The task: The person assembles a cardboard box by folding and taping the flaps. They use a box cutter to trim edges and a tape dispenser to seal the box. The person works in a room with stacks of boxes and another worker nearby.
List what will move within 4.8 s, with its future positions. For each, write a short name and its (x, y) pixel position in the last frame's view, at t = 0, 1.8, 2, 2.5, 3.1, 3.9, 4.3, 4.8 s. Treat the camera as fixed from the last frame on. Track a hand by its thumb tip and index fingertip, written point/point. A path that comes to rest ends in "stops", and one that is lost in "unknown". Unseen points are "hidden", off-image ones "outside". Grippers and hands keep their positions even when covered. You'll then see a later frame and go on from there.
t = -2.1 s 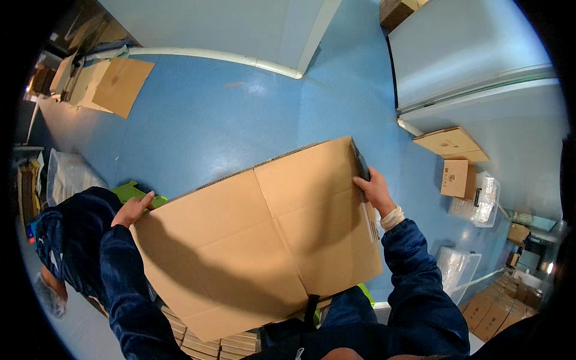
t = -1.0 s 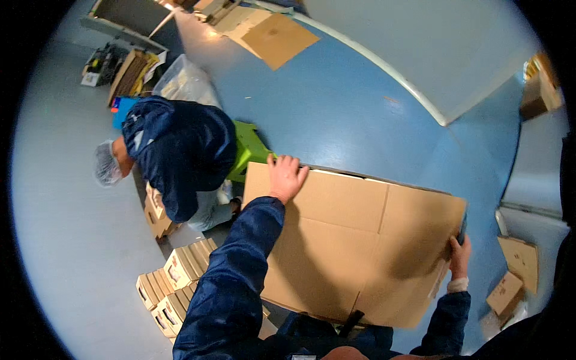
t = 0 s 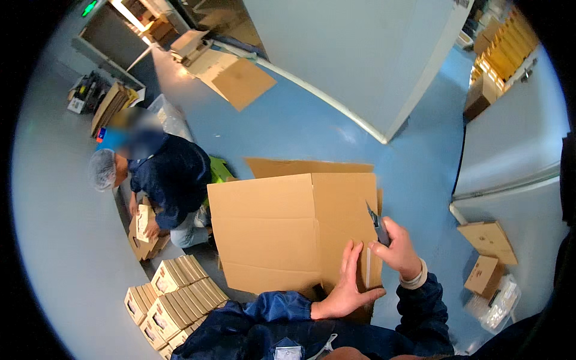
cardboard sheet, cream printed on one side and brown on the other: (292, 234) (292, 232) (298, 231) (307, 232) (312, 241) (322, 235) (318, 232) (317, 231)
dark blue box cutter: (379, 228) (387, 222) (393, 225) (399, 235) (389, 259) (381, 262) (399, 218) (381, 181)
brown cardboard carton with flaps: (308, 167) (308, 167) (308, 167) (308, 167) (323, 166) (371, 177) (362, 178) (323, 177)
left hand: (381, 291)/(356, 243) (227, 217)/(226, 204) (226, 219)/(226, 208) (231, 217)/(230, 219) (267, 183)/(261, 168) (343, 194)/(332, 183) (340, 196)/(338, 183) (346, 197)/(343, 181)
right hand: (372, 242)/(379, 234) (383, 231)/(386, 232) (387, 237)/(392, 237) (393, 246)/(397, 246) (378, 268)/(386, 268) (373, 270)/(380, 270) (395, 228)/(401, 218) (380, 194)/(379, 189)

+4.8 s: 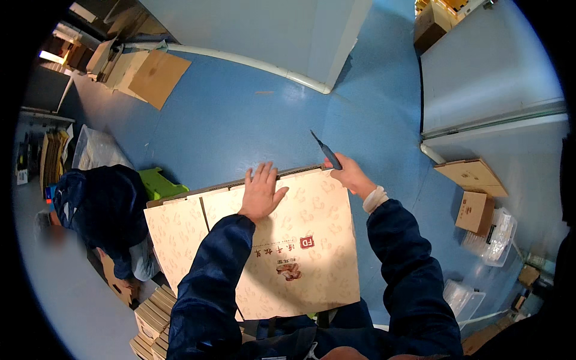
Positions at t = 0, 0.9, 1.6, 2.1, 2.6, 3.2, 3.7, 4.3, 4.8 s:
cardboard sheet, cream printed on one side and brown on the other: (259, 245) (263, 242) (256, 247) (258, 253) (245, 252) (244, 251) (243, 253) (240, 251) (239, 255)
dark blue box cutter: (328, 154) (347, 172) (325, 161) (330, 158) (331, 155) (336, 153) (339, 155) (338, 156) (331, 158)
brown cardboard carton with flaps: (234, 184) (238, 183) (226, 186) (211, 191) (211, 191) (211, 191) (211, 191) (222, 186) (216, 189)
left hand: (285, 188)/(275, 167) (317, 191)/(322, 165) (321, 185)/(321, 164) (190, 196)/(175, 185) (160, 221)/(155, 217) (166, 210)/(161, 212) (173, 214)/(170, 194) (174, 211)/(174, 198) (170, 219)/(152, 197)
right hand: (331, 172)/(328, 164) (341, 189)/(345, 185) (324, 176)/(329, 162) (326, 174)/(334, 159) (328, 174)/(331, 163) (333, 169)/(335, 157) (340, 170)/(342, 159) (339, 172)/(344, 157) (332, 172)/(336, 160)

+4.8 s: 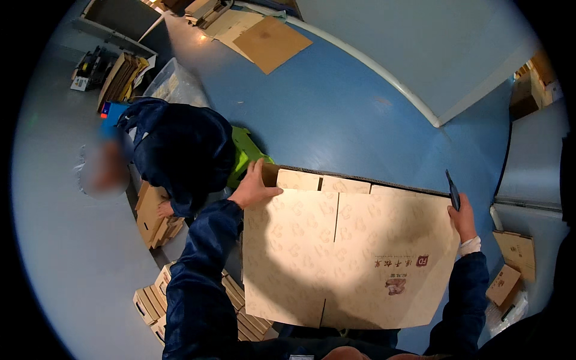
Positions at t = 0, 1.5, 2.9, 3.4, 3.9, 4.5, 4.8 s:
brown cardboard carton with flaps: (347, 181) (365, 184) (361, 170) (361, 170) (361, 165) (368, 170) (363, 184)
left hand: (279, 191)/(262, 158) (287, 175)/(284, 168) (256, 184)/(247, 175) (267, 182)/(262, 185) (282, 162)/(281, 134) (282, 156)/(282, 142) (278, 164)/(277, 167)

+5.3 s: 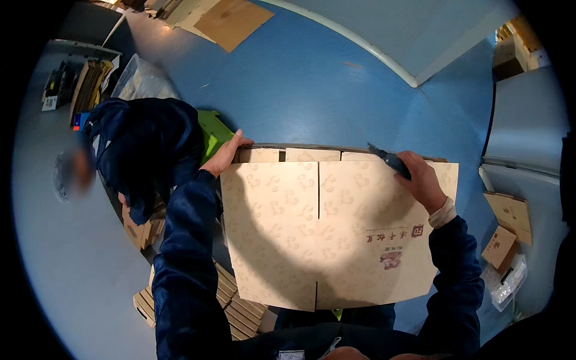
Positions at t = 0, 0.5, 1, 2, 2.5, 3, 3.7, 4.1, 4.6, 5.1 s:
cardboard sheet, cream printed on one side and brown on the other: (335, 234) (338, 233) (342, 226) (339, 226) (341, 230) (352, 228) (341, 227) (340, 222) (342, 218) (354, 227)
dark blue box cutter: (392, 161) (389, 147) (404, 139) (452, 172) (450, 190) (448, 186) (426, 196) (417, 190) (425, 184) (439, 206)
brown cardboard carton with flaps: (324, 151) (320, 149) (314, 147) (350, 151) (350, 152) (355, 153) hidden hidden hidden hidden
left hand: (240, 130)/(253, 143) (248, 134)/(252, 146) (256, 133)/(248, 148) (256, 166)/(256, 148) (270, 164)/(267, 149) (271, 165)/(265, 148) (279, 163)/(268, 147) (287, 159)/(276, 143) (293, 158)/(283, 143) (305, 168)/(295, 147)
right hand: (399, 175)/(398, 156) (390, 168)/(395, 157) (399, 159)/(408, 156) (441, 186)/(459, 169) (438, 203)/(440, 200) (436, 201)/(446, 199) (420, 208)/(423, 205) (414, 203)/(419, 201) (420, 201)/(425, 198) (427, 217)/(436, 200)

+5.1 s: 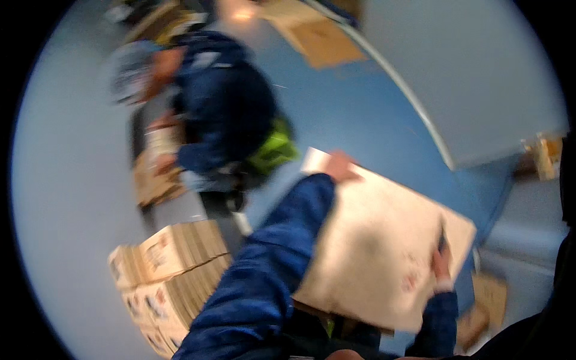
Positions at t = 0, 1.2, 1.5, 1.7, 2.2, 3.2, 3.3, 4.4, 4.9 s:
dark blue box cutter: (442, 239) (421, 249) (429, 261) (439, 260) (455, 199) (451, 200) (451, 199) (461, 200) (457, 202)
left hand: (360, 180)/(352, 162) (337, 165)/(328, 148) (323, 166)/(314, 150) (322, 162)/(315, 146) (321, 165)/(316, 152) (329, 167)/(321, 141) (329, 167)/(321, 140) (322, 166)/(319, 150) (323, 165)/(322, 149)
right hand: (432, 246)/(440, 235) (413, 254)/(415, 249) (422, 269)/(427, 259) (432, 265)/(433, 261) (450, 207)/(457, 203) (447, 210)/(450, 204) (447, 210)/(450, 204) (452, 210)/(457, 208) (453, 213)/(453, 210)

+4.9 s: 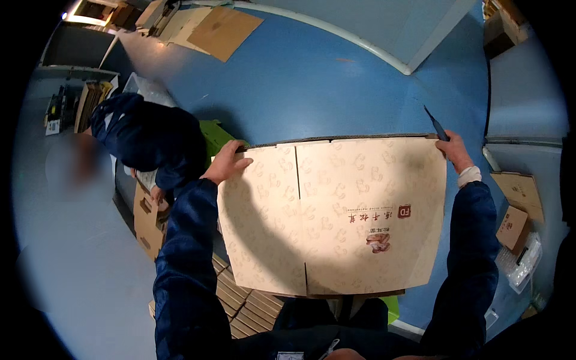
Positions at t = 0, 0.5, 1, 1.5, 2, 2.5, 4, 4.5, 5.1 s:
cardboard sheet, cream printed on one side and brown on the other: (333, 218) (330, 217) (342, 214) (342, 214) (339, 214) (340, 216) (353, 208) (351, 208) (346, 206)
dark blue box cutter: (437, 126) (437, 124) (434, 121) (446, 141) (440, 148) (429, 115) (437, 153) (431, 148) (432, 171)
left hand: (249, 162)/(243, 147) (243, 160)/(239, 147) (239, 161)/(235, 148) (237, 161)/(233, 148) (239, 159)/(235, 147) (238, 160)/(235, 146) (413, 150)/(421, 131) stops
right hand: (437, 143)/(437, 139) (438, 140)/(437, 138) (435, 139)/(435, 136) (442, 153)/(445, 150) (439, 165)/(445, 163) (432, 138)/(436, 128) (440, 174)/(444, 164) (436, 171)/(438, 163) (435, 193)/(440, 178)

